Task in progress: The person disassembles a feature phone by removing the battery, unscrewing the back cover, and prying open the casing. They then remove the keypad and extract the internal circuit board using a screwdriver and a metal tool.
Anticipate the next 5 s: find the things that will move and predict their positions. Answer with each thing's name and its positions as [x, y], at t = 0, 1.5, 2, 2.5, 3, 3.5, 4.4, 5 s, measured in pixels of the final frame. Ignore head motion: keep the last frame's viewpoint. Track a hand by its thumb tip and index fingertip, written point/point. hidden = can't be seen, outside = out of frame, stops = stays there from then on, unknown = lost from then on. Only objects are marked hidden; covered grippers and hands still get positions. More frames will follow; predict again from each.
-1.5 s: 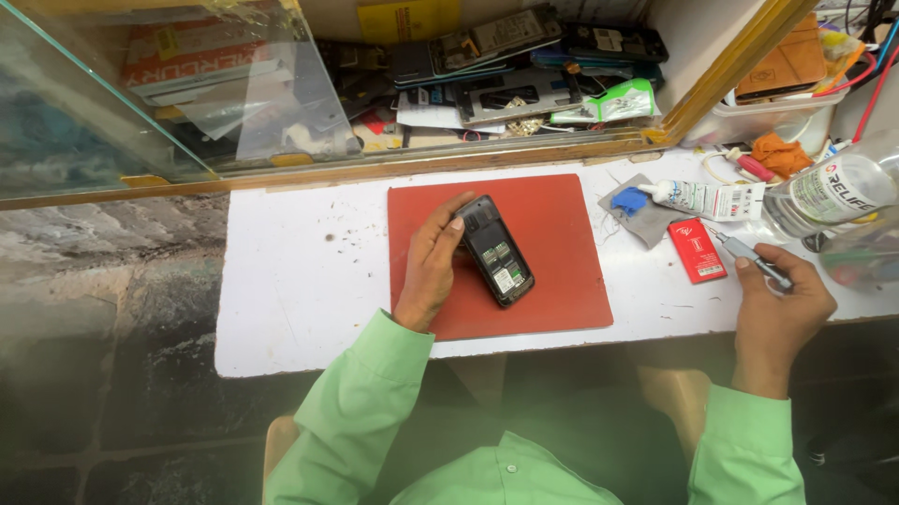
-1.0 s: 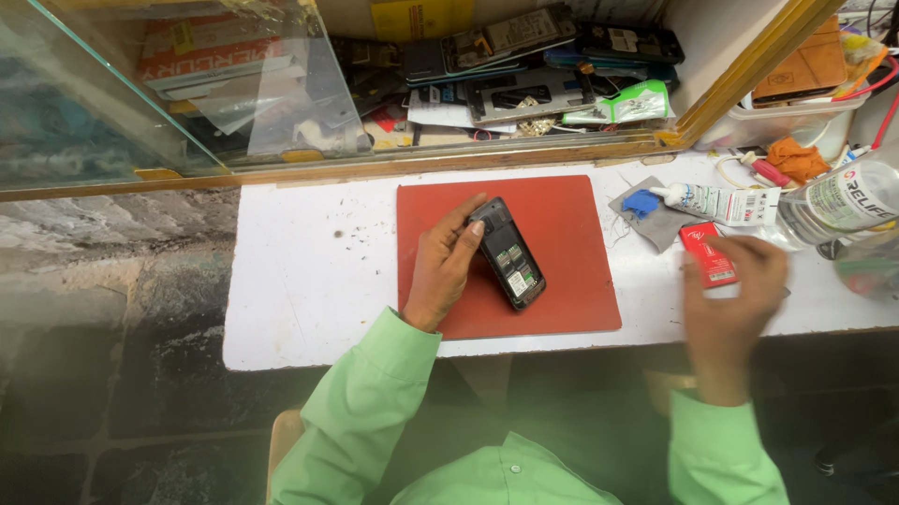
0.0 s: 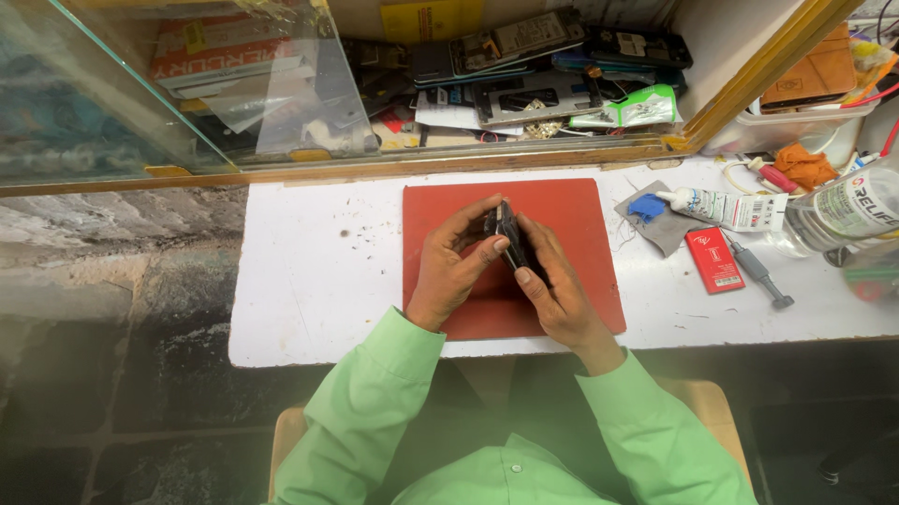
black feature phone body: [514, 244] [531, 237] [533, 240] [526, 253] [516, 227] [551, 228] [546, 235] [549, 226]
phone front cover with keypad: hidden [540, 235] [545, 243] [528, 252] [516, 223] [548, 222] [540, 231] [543, 223]
left hand: [506, 243]/[499, 198] [525, 256]/[503, 189] [522, 251]/[498, 187] [506, 240]/[497, 187] [497, 230]/[469, 215] [528, 253]/[529, 221] [523, 252]/[531, 223] [528, 242]/[543, 217]
right hand: [521, 270]/[523, 216] [543, 254]/[539, 212] [559, 246]/[542, 213] [551, 230]/[523, 235] [552, 241]/[554, 204] [535, 248]/[596, 189] [524, 257]/[575, 192] [512, 263]/[570, 190]

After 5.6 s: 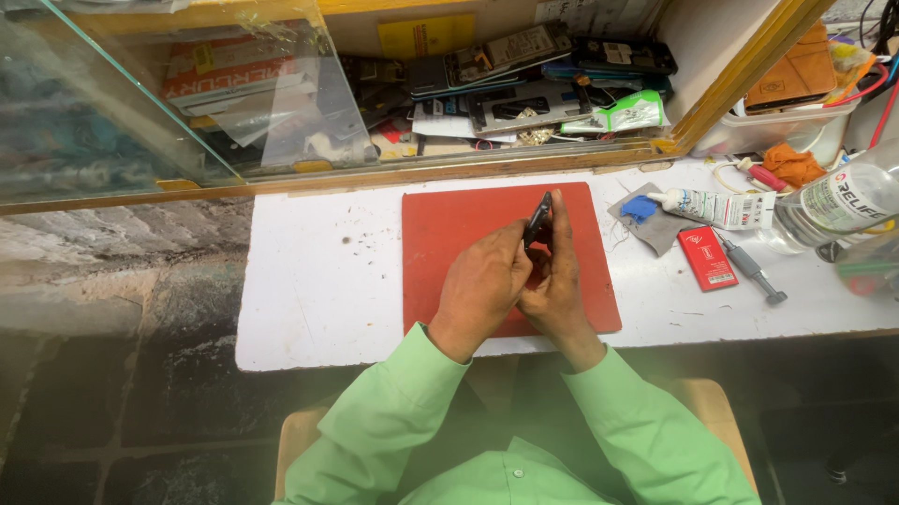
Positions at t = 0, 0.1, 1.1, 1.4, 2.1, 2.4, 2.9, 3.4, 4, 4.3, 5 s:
black feature phone body: [541, 224] [538, 224] [526, 236] [514, 243] [502, 253] [501, 253] [502, 256] [502, 257] [505, 248] [513, 237] [492, 227]
phone front cover with keypad: [535, 222] [532, 221] [499, 214] [479, 220] [466, 231] [462, 230] [357, 224] [301, 235] [306, 248] [293, 236] [293, 236]
left hand: [523, 244]/[525, 222] [522, 248]/[520, 230] [492, 209]/[496, 207] [467, 207]/[474, 209] [467, 216]/[468, 216] [463, 215]/[464, 213] [363, 201]/[365, 190] [318, 218]/[322, 199] [314, 233]/[326, 235] [393, 249]/[389, 216] [454, 209]/[465, 190]
right hand: [506, 259]/[558, 195] [502, 259]/[554, 194] [533, 258]/[533, 204] [549, 249]/[533, 204] [510, 251]/[513, 216] [509, 250]/[512, 219] [513, 248]/[519, 214] [525, 243]/[534, 203] [543, 235]/[548, 211] [546, 244]/[555, 206] [510, 256]/[519, 234]

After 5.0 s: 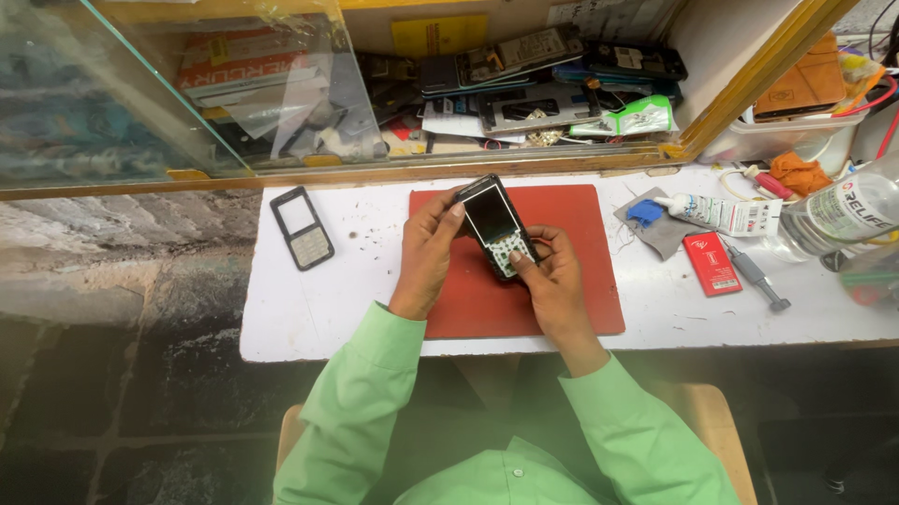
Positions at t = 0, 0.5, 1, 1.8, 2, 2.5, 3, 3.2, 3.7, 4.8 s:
black feature phone body: [497, 227] [489, 231] [483, 235] [479, 235] [479, 235] [479, 234] [478, 235] [478, 236] [482, 236] [377, 274]
grey screwdriver: [753, 274] [753, 274] [753, 274] [753, 274] [740, 266] [733, 231] [741, 231] [741, 231] [741, 240] [551, 221]
red phone battery: [712, 264] [712, 264] [712, 264] [712, 264] [712, 264] [712, 264] [690, 247] stops
white glue tube: [723, 213] [723, 213] [716, 213] [652, 189] stops
left hand: [460, 207]/[472, 189] [518, 235]/[487, 188] [513, 233]/[477, 192] [509, 234]/[474, 193] [508, 233]/[474, 194] [505, 232]/[473, 195] [503, 233]/[473, 198] [503, 232]/[472, 198] [497, 226]/[478, 197] [369, 257]/[361, 233]
right hand: [514, 256]/[524, 235] [502, 264]/[506, 241] [684, 244]/[710, 216] [699, 257]/[716, 237] [708, 275]/[728, 257] [722, 225]/[734, 211] [672, 266]/[690, 251] [704, 251]/[724, 242] [742, 258]/[754, 240] [565, 238]/[571, 220]

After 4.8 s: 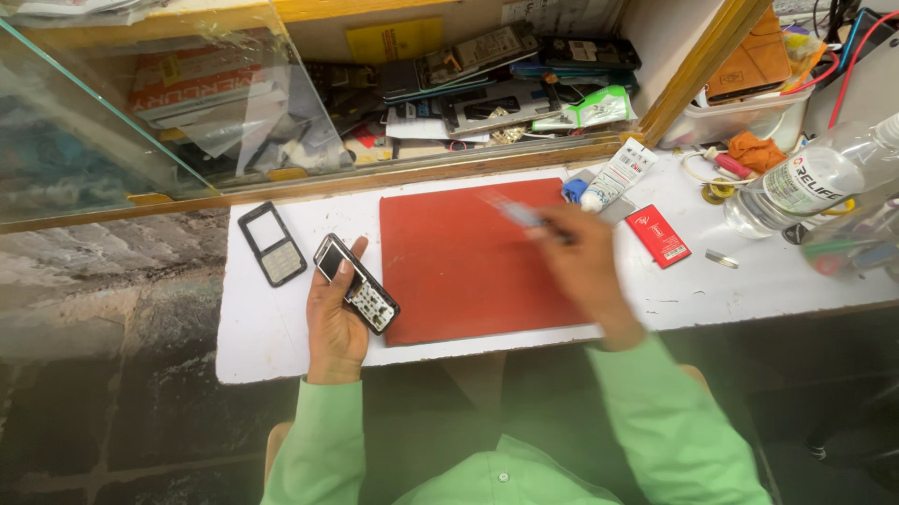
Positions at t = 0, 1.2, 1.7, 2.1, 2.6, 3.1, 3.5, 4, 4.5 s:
black feature phone body: [355, 283] [450, 234] [447, 236] [447, 235] [448, 235] [454, 232] [458, 232] [463, 235] [465, 236]
grey screwdriver: [523, 216] [700, 210] stops
left hand: [346, 267]/[337, 244] [435, 208]/[451, 196] [424, 209]/[448, 197] [421, 209]/[446, 197] [417, 209]/[448, 199] [417, 205]/[456, 197] [418, 202]/[460, 193] [423, 202]/[468, 198] [426, 203]/[470, 198]
right hand: [538, 232]/[543, 213] outside outside [887, 251]/outside [876, 252]/outside unknown

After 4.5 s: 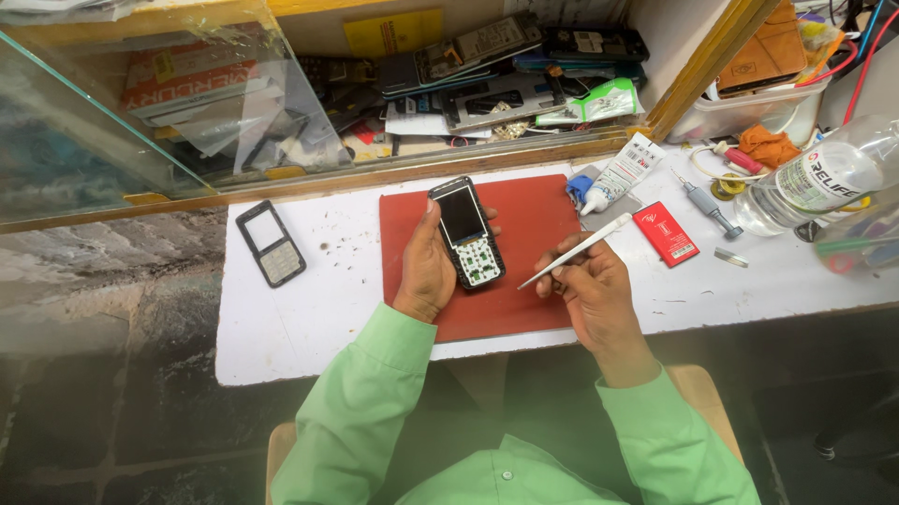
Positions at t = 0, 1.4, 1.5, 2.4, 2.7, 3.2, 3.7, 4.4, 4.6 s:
black feature phone body: [466, 234] [459, 231] [458, 231] [463, 246] [462, 244] [475, 246] [477, 247] [481, 256] [480, 258]
metal tweezers: [576, 250] [557, 259] [556, 259] [552, 250] [569, 254] [567, 225] [561, 232] [572, 199] [571, 200]
left hand: [427, 201]/[472, 195] [406, 205]/[458, 190] [405, 205]/[458, 191] [418, 208]/[474, 200] [417, 208]/[473, 201] [431, 211]/[488, 211] [433, 213]/[491, 213] [442, 215]/[499, 222] [440, 214]/[500, 224]
right hand: [560, 269]/[563, 250] [527, 256]/[531, 239] [525, 256]/[530, 240] [527, 259]/[526, 246] [539, 255]/[541, 241] [532, 223]/[537, 200] [525, 228]/[533, 205] [539, 207]/[535, 196] [543, 208]/[536, 197]

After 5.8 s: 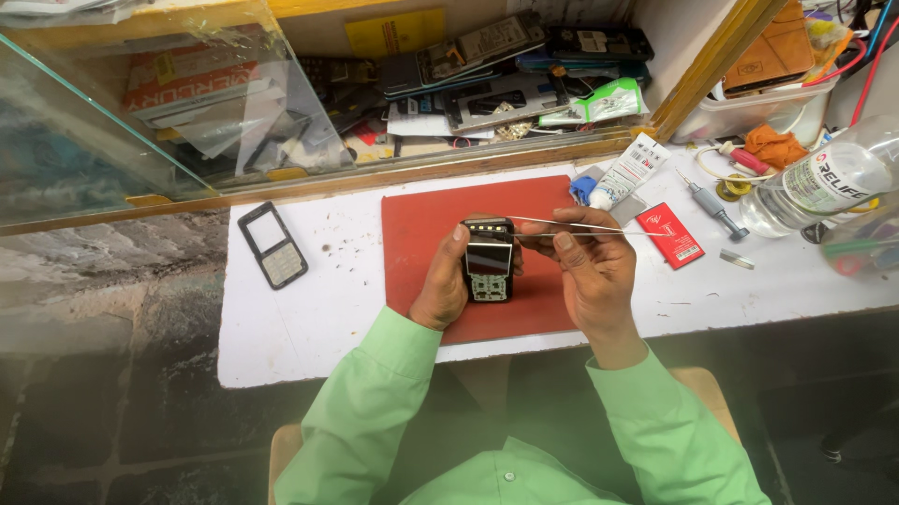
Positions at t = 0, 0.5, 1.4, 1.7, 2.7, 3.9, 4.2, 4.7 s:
metal tweezers: [590, 229] [595, 227] [582, 211] [599, 211] [555, 224] [565, 193] [564, 221] [540, 216]
left hand: [458, 225]/[505, 225] [459, 226]/[508, 229] [457, 228]/[509, 225] [478, 241]/[502, 219] [514, 279]/[506, 221] [526, 279]/[519, 243] [525, 269]/[520, 232] [524, 269]/[522, 235]
right hand: [563, 235]/[560, 212] [561, 235]/[564, 210] [540, 232]/[544, 201] [561, 228]/[567, 199] [520, 223]/[523, 205] [534, 219]/[528, 201] [528, 235]/[525, 209] [518, 231]/[514, 211]

